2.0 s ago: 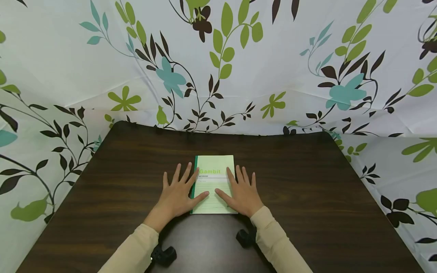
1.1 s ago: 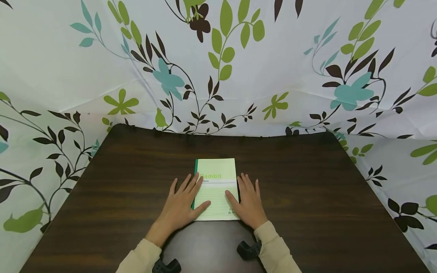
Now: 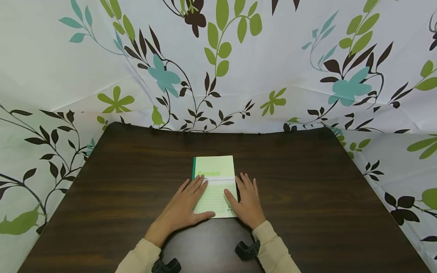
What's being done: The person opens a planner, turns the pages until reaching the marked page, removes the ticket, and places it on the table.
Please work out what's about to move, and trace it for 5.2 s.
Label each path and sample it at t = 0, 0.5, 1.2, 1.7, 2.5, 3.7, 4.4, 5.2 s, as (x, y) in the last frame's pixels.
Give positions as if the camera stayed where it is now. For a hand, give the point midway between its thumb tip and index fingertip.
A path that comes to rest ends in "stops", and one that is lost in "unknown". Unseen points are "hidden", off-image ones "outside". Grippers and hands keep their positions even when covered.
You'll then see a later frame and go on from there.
right hand: (229, 185) (229, 185) (229, 185) (230, 185) (232, 184) (232, 186) (220, 182) (176, 205)

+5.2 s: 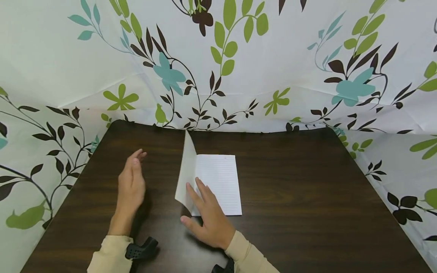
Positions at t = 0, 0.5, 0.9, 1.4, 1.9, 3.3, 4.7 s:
light green notebook: (210, 182) (196, 183) stops
left hand: (136, 156) (167, 164) (189, 183) (188, 184) (188, 184) (188, 184) (175, 167)
right hand: (181, 202) (176, 215) (178, 215) (212, 191) (223, 186) (226, 188) (180, 208)

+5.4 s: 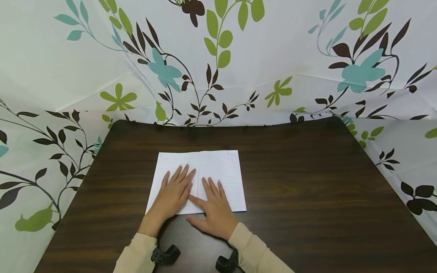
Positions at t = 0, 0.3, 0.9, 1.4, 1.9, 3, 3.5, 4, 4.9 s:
right hand: (184, 208) (187, 205) (193, 201) (227, 184) (209, 193) (228, 178) (189, 190) (184, 202) (210, 189)

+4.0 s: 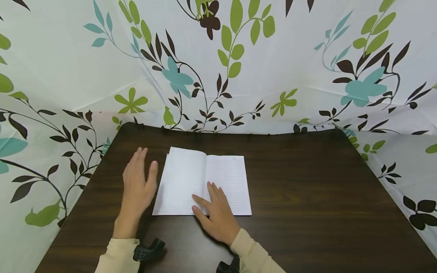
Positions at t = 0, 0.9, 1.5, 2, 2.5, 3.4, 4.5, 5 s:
right hand: (190, 204) (215, 193) (235, 185) (225, 189) (216, 199) (220, 187) (193, 206) (204, 199)

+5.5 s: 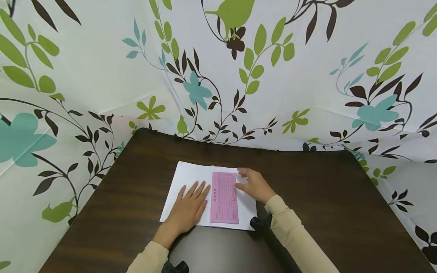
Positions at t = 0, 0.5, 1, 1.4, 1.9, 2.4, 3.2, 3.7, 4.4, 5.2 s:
light green notebook: (210, 196) (210, 196) (210, 196) (210, 196) (210, 196) (210, 196) (210, 196) (210, 196) (210, 196) (234, 195)
pink paper ticket: (224, 197) (225, 198) (245, 193) (278, 197) (285, 201) (286, 201) (291, 202) stops
right hand: (234, 178) (230, 180) (253, 173) (286, 178) (289, 183) (293, 185) (231, 203) (214, 213) (226, 213) (259, 190)

